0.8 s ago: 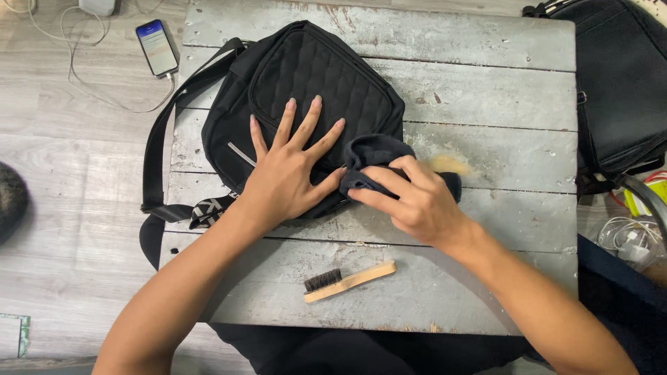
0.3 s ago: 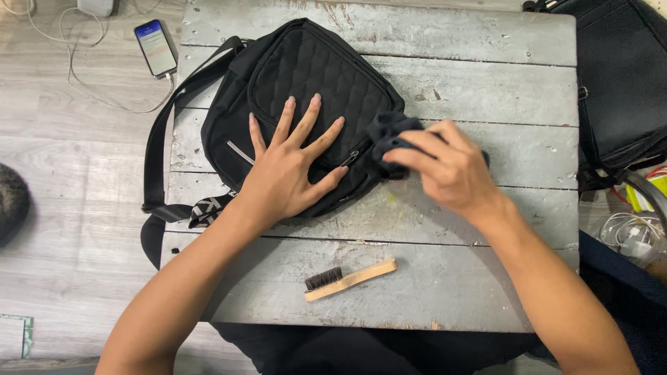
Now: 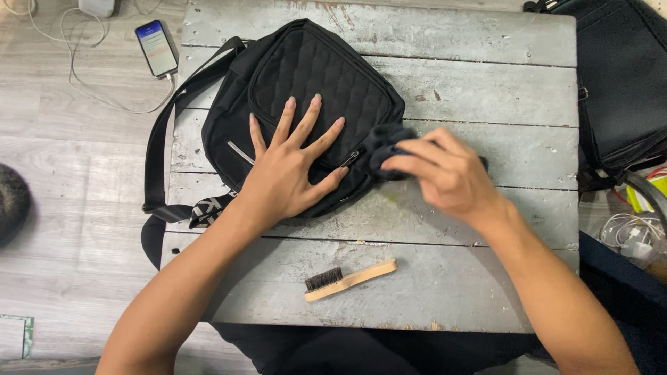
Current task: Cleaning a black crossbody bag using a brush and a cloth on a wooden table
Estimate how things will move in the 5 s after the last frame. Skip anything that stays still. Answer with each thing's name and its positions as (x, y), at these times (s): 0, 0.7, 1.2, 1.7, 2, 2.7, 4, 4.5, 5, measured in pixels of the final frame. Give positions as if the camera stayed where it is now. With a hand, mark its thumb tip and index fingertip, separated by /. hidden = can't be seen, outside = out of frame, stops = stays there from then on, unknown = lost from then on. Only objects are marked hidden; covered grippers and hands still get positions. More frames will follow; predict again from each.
black quilted crossbody bag: (302, 115) (302, 115) (308, 116) (296, 87) (304, 88) (317, 97) (318, 109) stops
dark cleaning cloth: (399, 150) (443, 123) (444, 121) (455, 230) (451, 227) (511, 152) (396, 165) (393, 163) (395, 172)
wooden brush: (349, 280) (349, 280) (349, 280) (349, 280) (353, 283) (489, 82) (480, 91) stops
left hand: (345, 172)/(343, 120) (341, 159)/(333, 102) (311, 109)/(283, 39) (245, 50)/(195, 60) (282, 79)/(245, 14) (282, 140)/(243, 162) (351, 143)/(337, 105) (352, 143)/(340, 100) (351, 145)/(341, 102)
right hand: (423, 155)/(387, 166) (451, 117)/(445, 109) (455, 117)/(449, 106) (419, 255)/(406, 222) (380, 281)/(398, 270) (506, 109)/(513, 103) (396, 174)/(376, 165) (388, 173)/(373, 172) (395, 185)/(372, 182)

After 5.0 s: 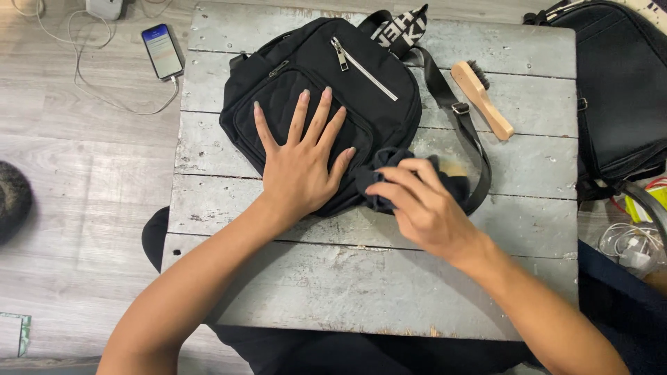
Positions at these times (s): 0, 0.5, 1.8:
dark cleaning cloth: (396, 177) (414, 149) (412, 160)
right hand: (396, 190)/(374, 187) (432, 166)/(398, 152) (430, 179)/(394, 169)

